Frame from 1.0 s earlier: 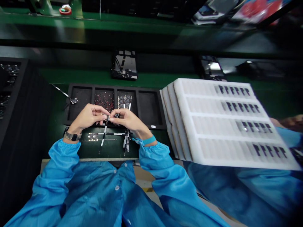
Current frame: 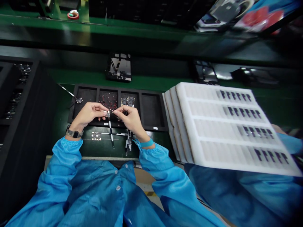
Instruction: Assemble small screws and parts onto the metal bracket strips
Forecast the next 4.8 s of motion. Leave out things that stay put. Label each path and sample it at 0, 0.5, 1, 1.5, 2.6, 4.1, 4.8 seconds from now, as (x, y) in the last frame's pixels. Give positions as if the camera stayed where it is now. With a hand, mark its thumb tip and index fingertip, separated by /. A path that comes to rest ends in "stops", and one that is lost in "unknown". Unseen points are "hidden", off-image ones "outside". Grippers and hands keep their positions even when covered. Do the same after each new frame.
small circuit board with black-and-white flex strip: (110, 126) (78, 82) (76, 90) (74, 88) (100, 97) (110, 101) (109, 78)
left hand: (109, 114)/(108, 112) (75, 92)/(73, 86) (76, 92)/(72, 87) (77, 93)/(73, 90) (102, 104)/(97, 101) (110, 110)/(105, 107) (108, 84)/(108, 78)
right hand: (112, 110)/(116, 115) (110, 107)/(110, 105) (106, 104)/(105, 103) (105, 108)/(104, 109) (109, 108)/(109, 110) (109, 113)/(111, 113) (135, 101)/(133, 98)

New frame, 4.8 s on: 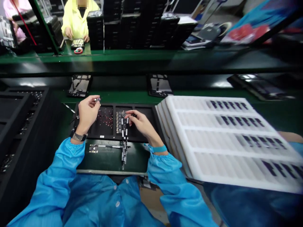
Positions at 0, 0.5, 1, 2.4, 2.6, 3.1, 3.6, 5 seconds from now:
small circuit board with black-and-white flex strip: (97, 100) (164, 71) (162, 77) (89, 94) stops
small circuit board with black-and-white flex strip: (100, 146) hidden hidden (102, 146) (103, 146) (104, 147) (98, 145) (105, 141)
left hand: (101, 102)/(101, 98) (157, 80)/(161, 76) (156, 90)/(157, 90) (92, 149)/(93, 146) (93, 150)/(93, 147) (95, 150)/(93, 151) (91, 146)/(93, 148) (102, 131)/(104, 129)
right hand: (127, 115)/(126, 113) (149, 105)/(149, 103) (157, 103)/(156, 102) (111, 122)/(111, 121) (106, 125)/(108, 126) (105, 127)/(106, 129) (106, 130)/(106, 132) (104, 130)/(104, 132)

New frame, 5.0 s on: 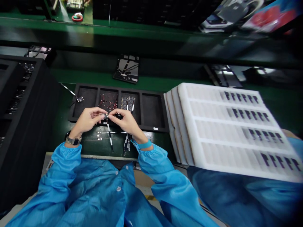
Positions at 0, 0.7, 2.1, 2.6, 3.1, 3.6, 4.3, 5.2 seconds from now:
small circuit board with black-and-white flex strip: (108, 128) (107, 134) (80, 106) (67, 97) (80, 96) (99, 103) (98, 103) (98, 92)
left hand: (106, 117)/(107, 115) (107, 120)/(109, 119) (78, 101)/(77, 94) (80, 102)/(77, 97) (89, 107)/(85, 104) (103, 113)/(96, 109) (103, 113)/(96, 110) (93, 101)/(91, 97)
right hand: (108, 116)/(108, 118) (108, 121)/(109, 123) (109, 110)/(106, 108) (106, 105)/(105, 106) (109, 107)/(109, 109) (104, 115)/(103, 117) (103, 114)/(104, 117) (129, 103)/(127, 100)

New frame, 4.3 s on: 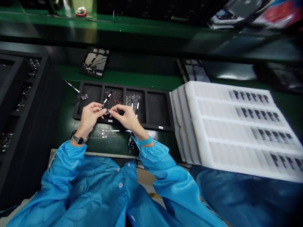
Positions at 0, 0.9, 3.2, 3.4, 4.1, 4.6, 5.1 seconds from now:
small circuit board with black-and-white flex strip: (107, 100) (109, 88) (176, 71) stops
small circuit board with black-and-white flex strip: (115, 131) (115, 131) (112, 132) (112, 133) (113, 121) (116, 126) (114, 128)
left hand: (109, 111)/(102, 107) (100, 98)/(97, 94) (102, 135)/(103, 133) (103, 135)/(102, 135) (109, 114)/(108, 110) (113, 116)/(114, 111) (114, 116)/(115, 114)
right hand: (109, 112)/(109, 114) (136, 101)/(133, 98) (115, 147)/(114, 147) (118, 149)/(112, 152) (123, 112)/(122, 114) (118, 116)/(118, 118) (117, 116)/(117, 119)

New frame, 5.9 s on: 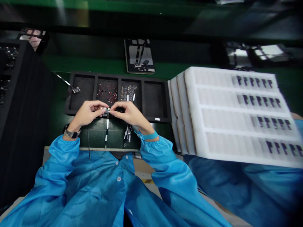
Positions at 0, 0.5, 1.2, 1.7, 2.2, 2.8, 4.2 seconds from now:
small circuit board with black-and-white flex strip: (107, 124) (106, 125) (106, 126) (108, 125) (95, 105) (80, 88) (95, 92)
left hand: (108, 111)/(109, 108) (108, 112)/(109, 111) (109, 114)/(111, 112) (109, 114)/(109, 110) (86, 99)/(87, 91) (72, 94)/(68, 87) (93, 100)/(89, 96)
right hand: (110, 112)/(110, 114) (110, 114)/(110, 116) (110, 116)/(110, 116) (108, 114)/(110, 114) (112, 97)/(111, 96) (105, 94)/(103, 95) (101, 107)/(100, 106)

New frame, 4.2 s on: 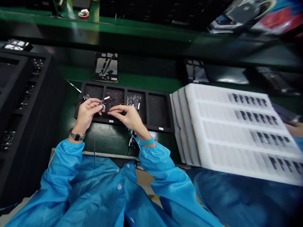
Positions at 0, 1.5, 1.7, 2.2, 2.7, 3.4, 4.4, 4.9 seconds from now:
small circuit board with black-and-white flex strip: (106, 99) (110, 102) (109, 102) (109, 102) (110, 101) (173, 38) (158, 78) (158, 78)
thin black strip: (94, 149) (94, 149) (94, 149) (94, 149) (94, 149) hidden (94, 140) (103, 133)
left hand: (104, 107)/(100, 102) (108, 110)/(103, 107) (108, 110)/(103, 107) (110, 112)/(103, 109) (109, 111)/(104, 108) (166, 53)/(173, 50) (75, 129)/(76, 127) (75, 144)/(76, 141)
right hand: (109, 113)/(108, 112) (108, 114)/(109, 117) (108, 114)/(109, 117) (109, 114)/(110, 115) (110, 113)/(110, 114) (162, 99)/(159, 94) (96, 144)/(101, 134) (110, 135)/(107, 130)

